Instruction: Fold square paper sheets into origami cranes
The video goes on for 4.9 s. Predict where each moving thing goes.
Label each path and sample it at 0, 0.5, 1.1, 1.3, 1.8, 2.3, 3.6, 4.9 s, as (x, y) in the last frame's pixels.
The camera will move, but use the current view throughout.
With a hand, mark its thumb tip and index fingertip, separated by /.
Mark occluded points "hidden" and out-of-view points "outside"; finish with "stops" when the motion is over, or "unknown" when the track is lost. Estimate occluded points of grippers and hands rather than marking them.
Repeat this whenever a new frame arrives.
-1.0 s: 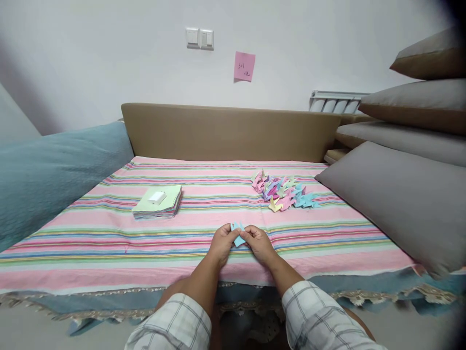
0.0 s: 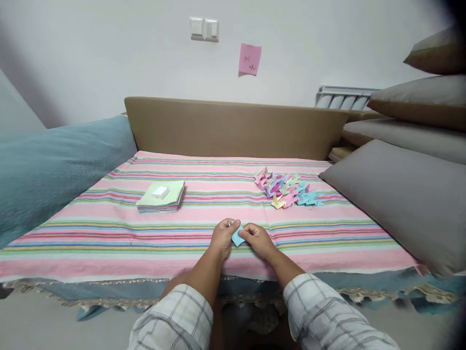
light blue paper crane: (237, 236) (242, 223) (243, 227) (242, 223) (239, 219) (238, 222) (235, 223) (233, 222)
left hand: (241, 220)/(235, 225) (252, 228)/(243, 223) (250, 230)/(246, 229) (247, 225)/(243, 224) (244, 220)/(239, 220) (247, 221)/(238, 222) (243, 223)/(237, 223) (241, 223)/(235, 222)
right hand: (239, 232)/(244, 236) (247, 225)/(245, 228) (251, 223)/(248, 220) (249, 220)/(247, 216) (243, 217)/(246, 214) (243, 220)/(246, 218) (244, 225)/(240, 223) (242, 227)/(240, 226)

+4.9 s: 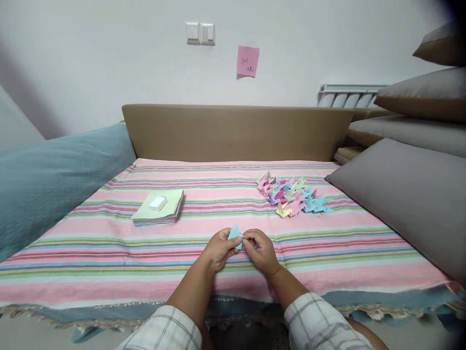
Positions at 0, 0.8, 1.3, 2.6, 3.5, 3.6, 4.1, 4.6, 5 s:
light blue paper crane: (235, 236) (235, 235) (236, 238) (247, 227) (245, 226) (245, 225) (240, 233) (241, 234) (244, 233)
left hand: (244, 239)/(238, 236) (243, 234)/(238, 235) (243, 233)/(240, 236) (247, 240)/(243, 235) (244, 235)/(238, 236) (242, 233)/(235, 234) (239, 230)/(236, 234) (243, 234)/(237, 238) (245, 237)/(244, 236)
right hand: (245, 242)/(243, 240) (242, 242)/(242, 243) (237, 245)/(244, 252) (246, 234)/(250, 244) (248, 233)/(249, 238) (249, 232)/(248, 234) (244, 240)/(240, 235) (247, 236)/(245, 237) (251, 233)/(247, 232)

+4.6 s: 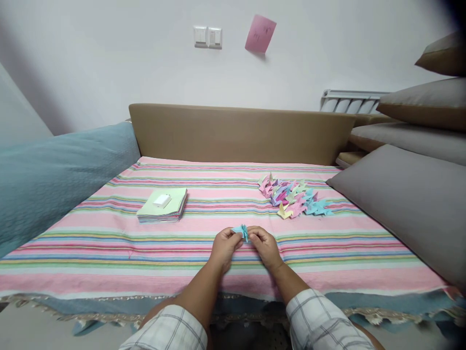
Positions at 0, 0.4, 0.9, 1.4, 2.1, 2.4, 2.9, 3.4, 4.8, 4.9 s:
left hand: (246, 232)/(239, 237) (248, 235)/(246, 235) (247, 235)/(246, 232) (246, 235)/(244, 234) (240, 226)/(236, 231) (236, 222)/(236, 230) (243, 226)/(240, 239) (241, 226)/(240, 238) (234, 220)/(242, 229) (232, 220)/(241, 229)
right hand: (249, 234)/(247, 235) (253, 232)/(249, 231) (252, 231)/(249, 229) (252, 229)/(249, 229) (244, 227)/(241, 229) (241, 225)/(239, 232) (243, 227)/(240, 237) (243, 227)/(242, 238) (247, 223)/(246, 233) (246, 223)/(245, 234)

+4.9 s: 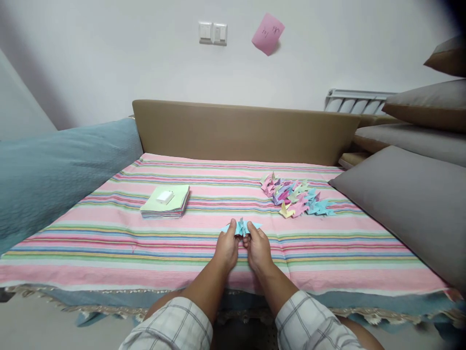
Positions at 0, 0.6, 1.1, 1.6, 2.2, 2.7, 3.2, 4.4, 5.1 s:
light blue paper crane: (242, 228) (240, 229) (242, 230) (241, 228) (245, 228) (281, 214) (341, 184) (327, 202) (322, 197)
left hand: (234, 217)/(243, 227) (239, 220)/(242, 229) (240, 220)/(240, 226) (236, 218)/(236, 227) (238, 221)/(238, 230) (235, 219)/(240, 231) (247, 231)/(250, 237) (247, 238)/(250, 243) (217, 218)/(218, 220)
right hand: (249, 221)/(247, 231) (245, 222)/(245, 235) (252, 222)/(250, 232) (253, 221)/(253, 223) (246, 236)/(249, 231) (285, 218)/(285, 219) (347, 187)/(348, 186) (338, 197)/(335, 200) (261, 230)/(258, 229)

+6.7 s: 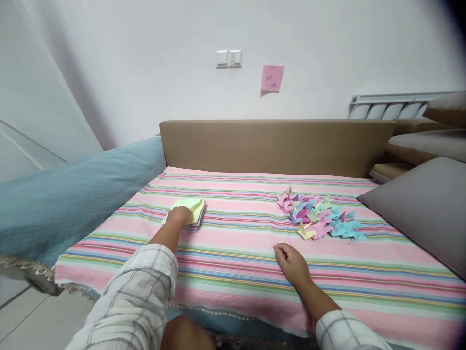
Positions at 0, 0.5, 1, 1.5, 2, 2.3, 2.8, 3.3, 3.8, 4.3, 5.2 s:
pale green paper sheet: (189, 208) (209, 220) (232, 234) (259, 251) (258, 255) (258, 256) (254, 249) stops
right hand: (277, 249)/(274, 249) (277, 250)/(273, 249) (277, 249)/(274, 250) (279, 250)/(278, 241) (280, 257)/(270, 252) (279, 262)/(272, 252) (276, 251)/(277, 255) (274, 254)/(281, 260) (275, 255)/(275, 250) (274, 255)/(272, 253) (282, 264)/(271, 255)

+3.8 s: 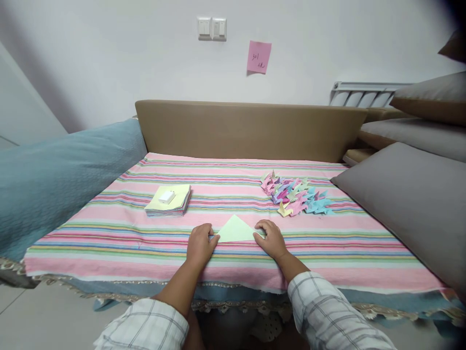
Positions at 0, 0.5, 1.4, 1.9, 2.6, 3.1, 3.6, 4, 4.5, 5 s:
left hand: (216, 236)/(213, 235) (243, 259)/(248, 246) (250, 262)/(245, 240) (249, 262)/(244, 239) (249, 263)/(243, 242) (247, 263)/(240, 237) (242, 250)/(242, 245) (242, 253)/(245, 254) (237, 250)/(238, 246) (233, 241)/(231, 242)
right hand: (256, 233)/(256, 229) (256, 233)/(254, 232) (262, 240)/(253, 233) (262, 240)/(253, 236) (261, 238)/(253, 234) (258, 245)/(250, 242) (258, 242)/(251, 234) (258, 246)/(249, 233) (256, 243)/(251, 241) (252, 233)/(254, 239)

